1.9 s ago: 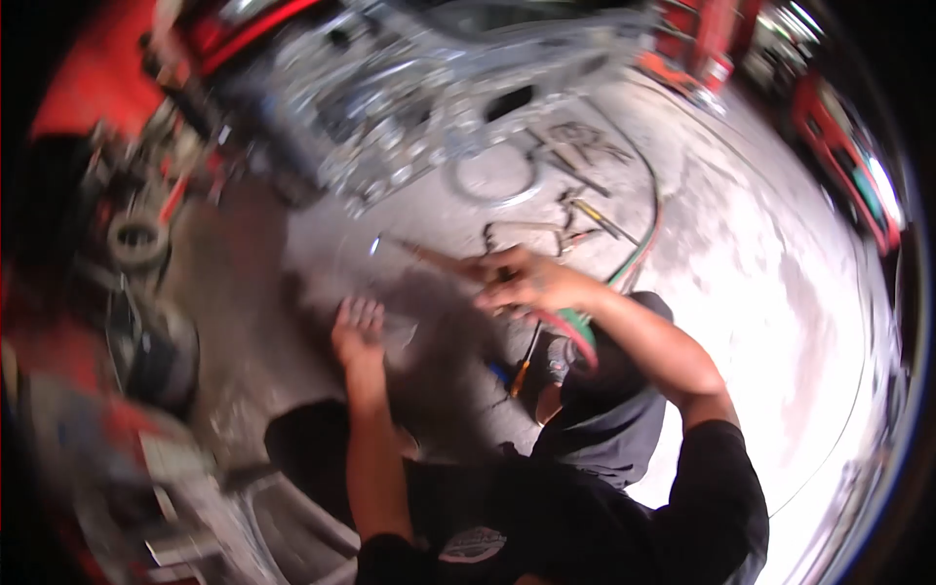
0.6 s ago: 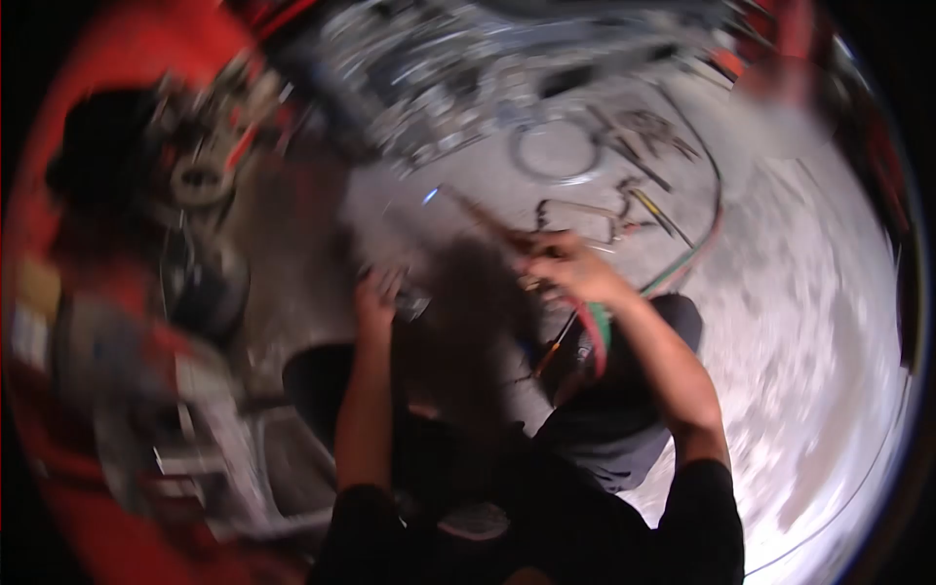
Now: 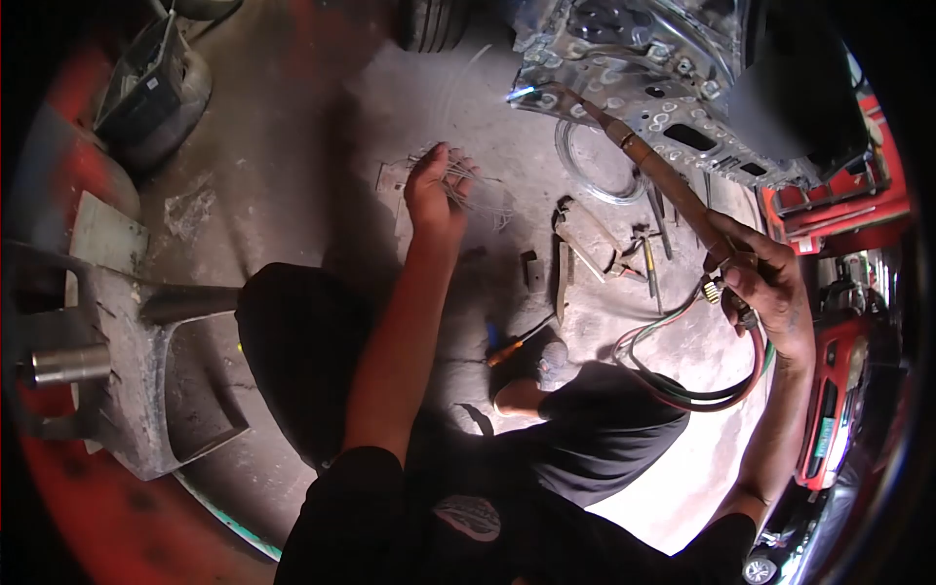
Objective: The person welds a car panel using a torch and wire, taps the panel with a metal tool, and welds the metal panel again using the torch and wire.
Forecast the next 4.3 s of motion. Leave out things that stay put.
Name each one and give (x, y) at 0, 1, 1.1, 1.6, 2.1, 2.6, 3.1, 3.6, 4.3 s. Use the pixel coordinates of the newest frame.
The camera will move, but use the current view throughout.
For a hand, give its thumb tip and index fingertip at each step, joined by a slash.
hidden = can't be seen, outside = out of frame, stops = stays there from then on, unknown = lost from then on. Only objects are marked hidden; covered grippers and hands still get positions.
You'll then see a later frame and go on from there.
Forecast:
brass gas welding torch: (673, 190) (667, 134) (667, 135) (662, 131) stops
small looped bundle of filler wire: (468, 187) (494, 185) stops
left hand: (437, 148)/(442, 146) (468, 148)/(471, 147) stops
right hand: (728, 273)/(714, 220) (726, 202)/(708, 156) (726, 198)/(709, 155) (720, 195)/(707, 153) stops

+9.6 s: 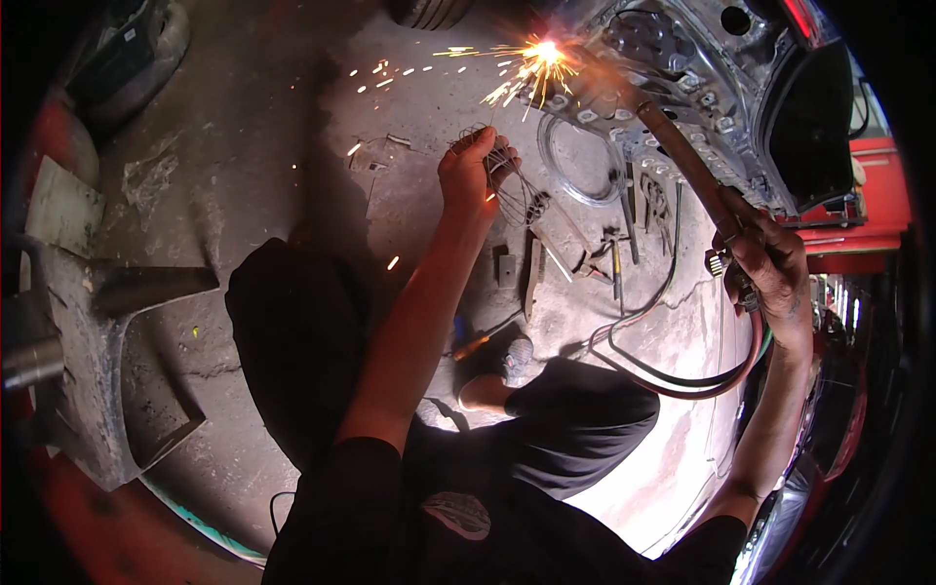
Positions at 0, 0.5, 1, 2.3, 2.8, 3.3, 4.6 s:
brass gas welding torch: (692, 164) (691, 162) (691, 162) (520, 214) (367, 206) (409, 210) (433, 208)
small looped bundle of filler wire: (506, 175) (506, 175) (506, 175) (489, 260) (341, 238) (389, 241) (410, 239)
metal hammer: hidden hidden hidden hidden (453, 287) (454, 279) (566, 93)
left hand: (487, 132)/(489, 132) (488, 130)/(491, 132) (490, 131)/(494, 129) (489, 171)/(502, 179) (359, 149)/(362, 160) (415, 180)/(410, 202) (443, 178)/(434, 200)
right hand: (741, 243)/(727, 196) (741, 241)/(725, 193) (739, 243)/(725, 195) (536, 280)/(536, 231) (531, 273)/(535, 268) (452, 289)/(463, 283) (576, 112)/(589, 102)

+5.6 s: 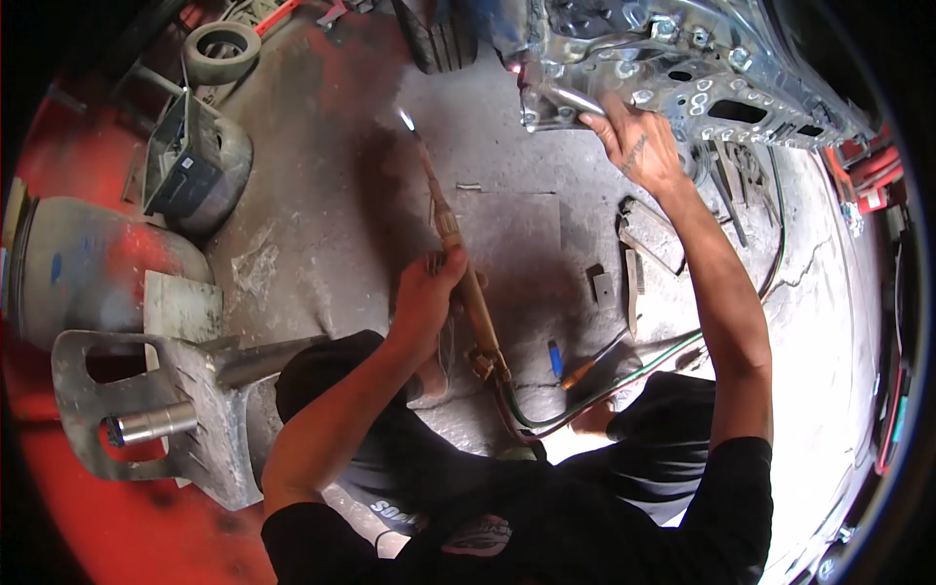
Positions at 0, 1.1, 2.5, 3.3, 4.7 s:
small looped bundle of filler wire: (446, 307) (442, 318) (439, 272) (452, 289) (451, 296)
metal hammer: (567, 97) (564, 280) (529, 290) (572, 308) (547, 119)
left hand: (460, 251)/(466, 269) (464, 262)/(471, 277) (459, 254)/(468, 261) (477, 269)/(479, 274) (471, 262)/(476, 269)
right hand: (583, 118)/(604, 108) (568, 293)/(577, 291) (509, 366)/(504, 295) (579, 333)/(585, 313) (574, 146)/(602, 143)

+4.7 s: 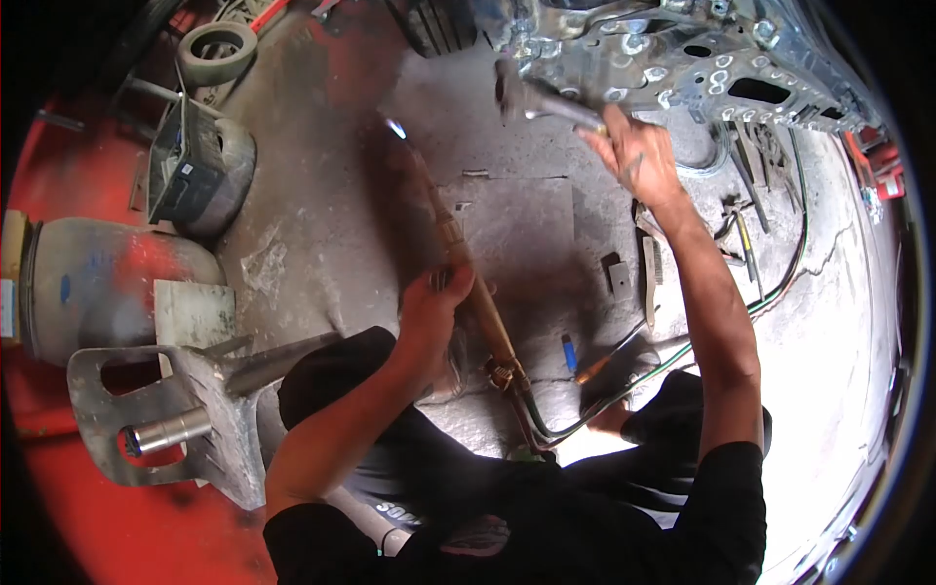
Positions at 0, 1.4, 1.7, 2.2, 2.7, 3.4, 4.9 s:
brass gas welding torch: (468, 281) (471, 248) (469, 248) (469, 247) (467, 248) (476, 246) (474, 261)
small looped bundle of filler wire: (446, 307) (462, 315) (461, 318) (460, 317) (458, 319) (467, 317) (457, 329)
metal hammer: (548, 104) (539, 132) hidden hidden hidden (524, 132) (549, 204)
left hand: (466, 270)/(473, 276) (469, 249)/(475, 253) (470, 251)/(469, 253) (473, 251)/(482, 257) (469, 252)/(478, 258) (477, 246)/(486, 255) (473, 257)/(480, 262)
right hand: (579, 134)/(612, 129) (529, 120)/(530, 111) (526, 115)/(522, 110) (526, 122)/(524, 110) (538, 128)/(536, 115) (520, 126)/(521, 112) (572, 213)/(580, 194)

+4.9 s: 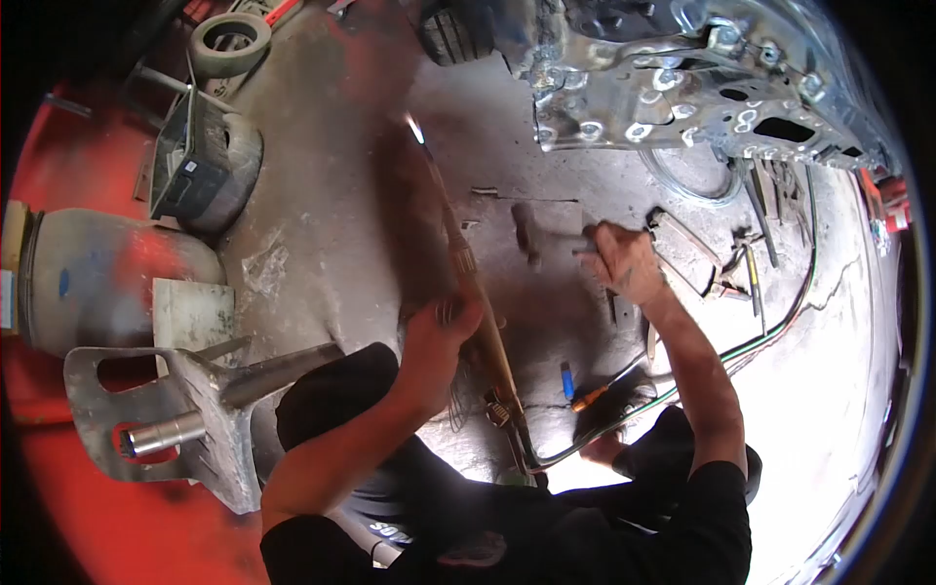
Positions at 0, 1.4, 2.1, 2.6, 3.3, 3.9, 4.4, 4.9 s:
brass gas welding torch: (477, 304) (462, 317) (460, 324) (458, 322) (472, 320) (563, 368) (688, 371) (687, 345)
small looped bundle of filler wire: (455, 373) (439, 354) (436, 372) (438, 365) (458, 379) (503, 404) (406, 353) (420, 272)
metal hammer: (559, 241) (564, 152) (572, 194) (578, 146) (543, 343) stops
left hand: (476, 302)/(483, 304) (460, 311)/(470, 312) (459, 316)/(467, 317) (455, 316)/(464, 315) (467, 300)/(473, 303) (522, 338)/(525, 339) (387, 288)/(395, 277) (423, 208)/(429, 194)
right hand: (582, 252)/(592, 233) (592, 167)/(616, 159) (594, 210)/(619, 192) (596, 171)/(619, 164) (521, 342)/(514, 317) (571, 456)/(594, 385) (679, 468)/(707, 388) (683, 450)/(706, 371)

